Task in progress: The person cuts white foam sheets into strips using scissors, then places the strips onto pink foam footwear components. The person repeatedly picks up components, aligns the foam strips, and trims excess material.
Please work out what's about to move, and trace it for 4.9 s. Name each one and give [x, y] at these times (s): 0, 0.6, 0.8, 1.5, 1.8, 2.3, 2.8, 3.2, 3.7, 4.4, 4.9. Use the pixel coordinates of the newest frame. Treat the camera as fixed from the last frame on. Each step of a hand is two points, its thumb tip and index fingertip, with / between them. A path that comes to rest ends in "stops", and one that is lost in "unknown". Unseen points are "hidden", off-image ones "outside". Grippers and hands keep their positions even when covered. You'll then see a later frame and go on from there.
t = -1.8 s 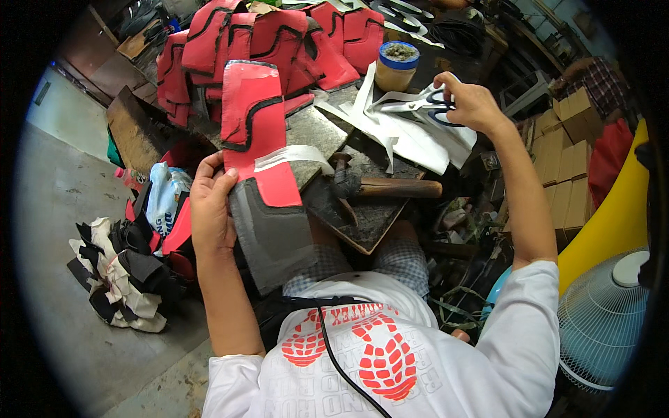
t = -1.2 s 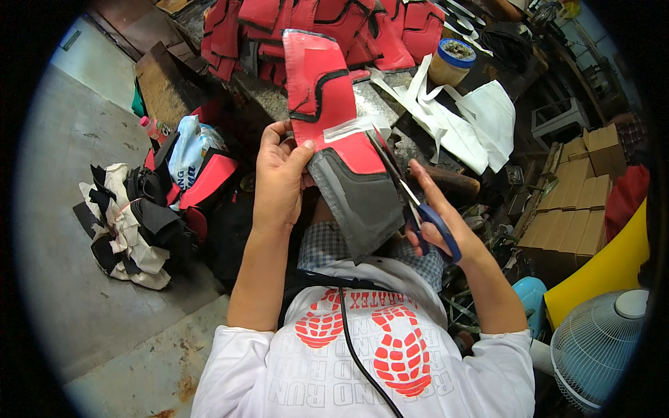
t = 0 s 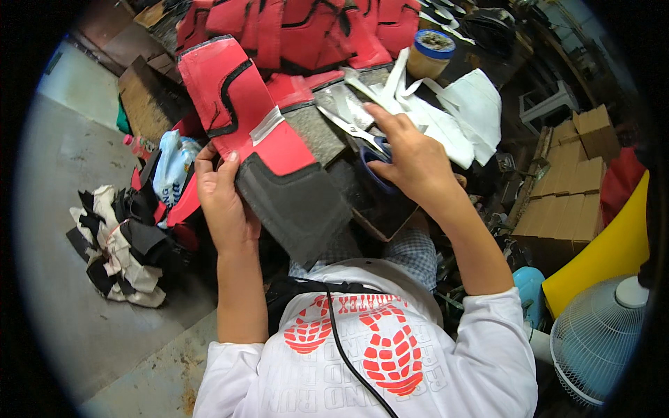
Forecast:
pink and grey footwear component: [261, 141] [487, 102] [486, 101] [473, 77] stops
pink footwear component with black trim: hidden hidden hidden hidden hidden [304, 6] [321, 39] [338, 26] [299, 170] [284, 164] [283, 174]
white foam strip: [267, 125] [484, 98] [490, 101] hidden hidden hidden hidden hidden hidden hidden hidden
white foam strip: [343, 107] [343, 107] [343, 107] [343, 107] [334, 119] [379, 74] [417, 87] [507, 104] [347, 187] [345, 186] [333, 232]
left hand: [232, 154]/[224, 139] [455, 122]/[443, 97] [428, 179]/[432, 157] [309, 107]/[304, 95] [318, 101]/[312, 92] [344, 71]/[349, 58] outside [336, 39]/[331, 14] [310, 173]/[287, 151] [277, 177]/[293, 157] [279, 176]/[297, 159]
right hand: [374, 162]/[372, 107] [489, 108]/[518, 83] [495, 104]/[517, 88] [397, 107]/[388, 76] [381, 104]/[374, 81] [382, 75]/[373, 47] [425, 92]/[433, 56] [514, 89]/[522, 37] [354, 199]/[366, 96] [364, 188]/[351, 114] [344, 218]/[318, 138]

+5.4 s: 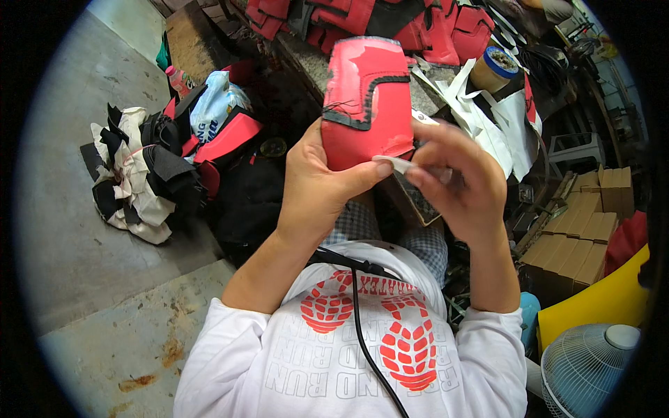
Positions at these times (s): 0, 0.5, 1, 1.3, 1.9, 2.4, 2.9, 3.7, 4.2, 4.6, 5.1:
blue-handled scissors: [424, 119] [424, 119] [424, 119] [424, 119] [429, 125] [469, 101] stops
wooden-handled hammer: [478, 143] [478, 143] [478, 143] [478, 143] [478, 143] [452, 149] [471, 76] [392, 96] [404, 102] [432, 108] [461, 145]
pink footwear component with black trim: [368, 110] [385, 138] [427, 148] [431, 146] [337, 100] [369, 109] [371, 118] [367, 117] [372, 122] [370, 121] [362, 114]
white foam strip: [399, 164] [397, 171] [412, 202] [398, 162] [370, 96] [394, 124] [394, 116] [381, 118] [402, 129] [390, 121] [383, 119]
left hand: [395, 164]/[372, 118] [388, 172]/[379, 127] [411, 204]/[409, 151] [403, 183]/[403, 154] [332, 96]/[317, 69] [353, 107]/[346, 74] [351, 100]/[341, 66] [347, 96]/[340, 79] [351, 99]/[349, 81] [346, 93]/[347, 75] [343, 95]/[338, 75]
right hand: [409, 175]/[409, 123] [414, 167]/[421, 110] [418, 196]/[471, 113] [417, 187]/[481, 126] [447, 152]/[450, 123] [458, 164]/[468, 140] [474, 119]/[479, 90] [413, 120]/[411, 99] [423, 130]/[421, 105] [441, 134]/[442, 111] [448, 170]/[452, 145]

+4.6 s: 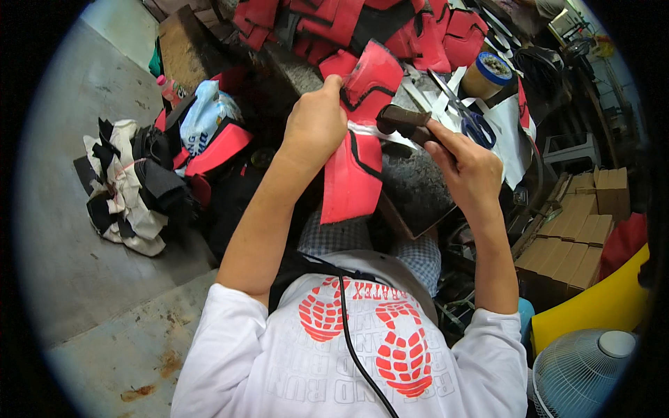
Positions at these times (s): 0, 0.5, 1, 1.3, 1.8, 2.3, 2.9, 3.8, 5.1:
blue-handled scissors: [460, 108] [460, 108] [461, 110] [462, 112] [485, 174] [473, 196] [454, 204] [472, 114] [472, 114]
wooden-handled hammer: [416, 129] [430, 167] [430, 186] stops
pink footwear component with black trim: [358, 134] [348, 128] [349, 110] [384, 120] [385, 97] [408, 122] [371, 101] [431, 117] [518, 105]
white foam strip: [378, 133] [371, 131] [394, 107] [418, 113] [410, 81] [426, 112] [383, 90] [444, 111] hidden
left hand: [333, 105]/[335, 86] [331, 107]/[326, 87] [329, 92]/[325, 72] [370, 98]/[363, 82] [366, 86]/[355, 73] [393, 110]/[383, 92] [351, 91]/[333, 75] [415, 101]/[408, 82] [498, 165]/[502, 139]
right hand: [430, 146]/[431, 123] [438, 183]/[441, 157] [477, 139]/[486, 124] [478, 144]/[480, 127] [474, 192]/[474, 182] [455, 197]/[450, 201] [437, 236]/[460, 216] [491, 146]/[487, 123] [524, 120]/[533, 87]

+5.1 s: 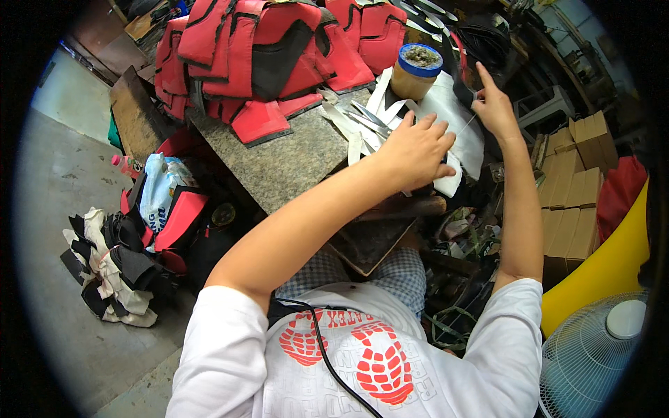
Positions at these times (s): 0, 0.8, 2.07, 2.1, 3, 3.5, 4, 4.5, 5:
pink footwear component with black trim: [462, 89] [496, 87] [464, 114] stops
pink footwear component with black trim: hidden hidden hidden hidden [206, 33] [235, 35] [240, 50] [195, 20] [313, 194]
white foam strip: hidden hidden [355, 153] [355, 153] [364, 111] [350, 114] [353, 113] [396, 97] [349, 195]
left hand: [449, 167]/[448, 136] [444, 167]/[440, 130] [347, 158]/[351, 145] [345, 158]/[350, 145] [296, 79]/[295, 76] outside [253, 1]/outside [208, 3]/outside [274, 192]/[276, 128]
right hand: [474, 102]/[476, 62] [510, 68]/[522, 49] [385, 162]/[377, 96] [384, 162]/[374, 99] [366, 120]/[378, 79] [362, 122]/[376, 87] [364, 120]/[375, 87] [401, 106]/[418, 73] [351, 196]/[349, 92]

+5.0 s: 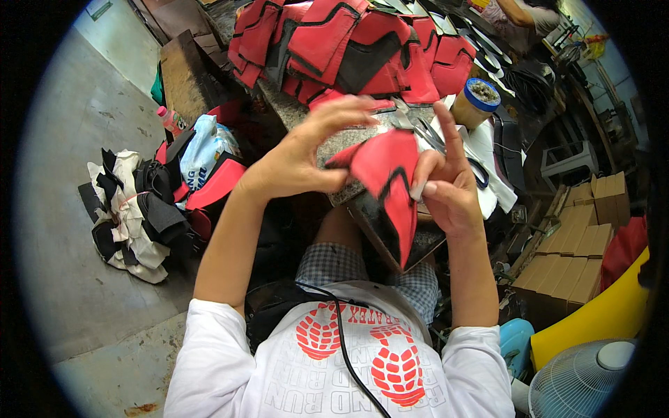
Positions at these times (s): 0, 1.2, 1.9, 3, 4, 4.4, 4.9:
wooden-handled hammer: [423, 214] [423, 214] hidden [418, 210] [404, 151] [417, 154] [409, 178]
pink footwear component with black trim: [389, 183] [345, 158] [347, 172] stops
white foam strip: [418, 192] [380, 193] [377, 201] [365, 172] [358, 168] [360, 169] [353, 166]
left hand: [349, 174]/[368, 117] [369, 195]/[365, 164] [361, 212]/[362, 173] [336, 151]/[331, 116] [321, 148]/[319, 128] [330, 143]/[333, 124] [329, 143]/[331, 120]
right hand: [424, 192]/[433, 107] [397, 185]/[410, 110] [395, 195]/[396, 153] [431, 223]/[439, 200] [405, 178]/[410, 151] [422, 178]/[430, 150] [411, 195]/[415, 169]

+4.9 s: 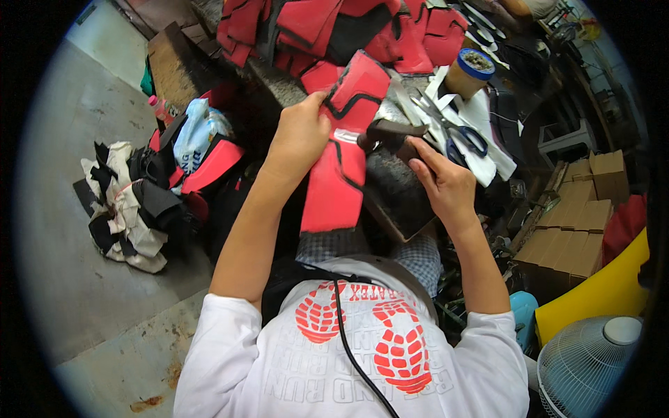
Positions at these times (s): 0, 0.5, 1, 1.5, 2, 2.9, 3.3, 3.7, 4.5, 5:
blue-handled scissors: [447, 125] [447, 126] [475, 148] [467, 197] [455, 128] [451, 126] [451, 126] [447, 123] [453, 146] [453, 146]
wooden-handled hammer: [406, 144] [425, 182] stops
pink footwear component with black trim: [343, 141] [365, 138] [378, 117] [395, 126] [374, 147] [508, 112] stops
white foam strip: [348, 136] [388, 126] [393, 95] [407, 105] hidden hidden hidden hidden hidden hidden
white foam strip: hidden hidden hidden hidden hidden [408, 110] [408, 110] [411, 115] [389, 152] [398, 133]
white foam strip: hidden hidden hidden hidden hidden hidden hidden hidden [398, 127] [440, 108]
left hand: [323, 114]/[324, 92] [344, 116]/[340, 95] [349, 102]/[340, 85] [369, 112]/[356, 94] [384, 129]/[390, 120] [397, 160]/[401, 145] [356, 36]/[353, 17] [395, 105]/[401, 92] [371, 153]/[371, 152] [375, 131]/[374, 123]
right hand: [409, 162]/[411, 135] [459, 157]/[471, 133] [469, 167]/[474, 156] [449, 184]/[453, 183] [457, 149]/[468, 113] [524, 80]/[524, 74] [456, 71]/[451, 59] [454, 143]/[462, 136] [425, 141]/[430, 127] [461, 118]/[457, 122]

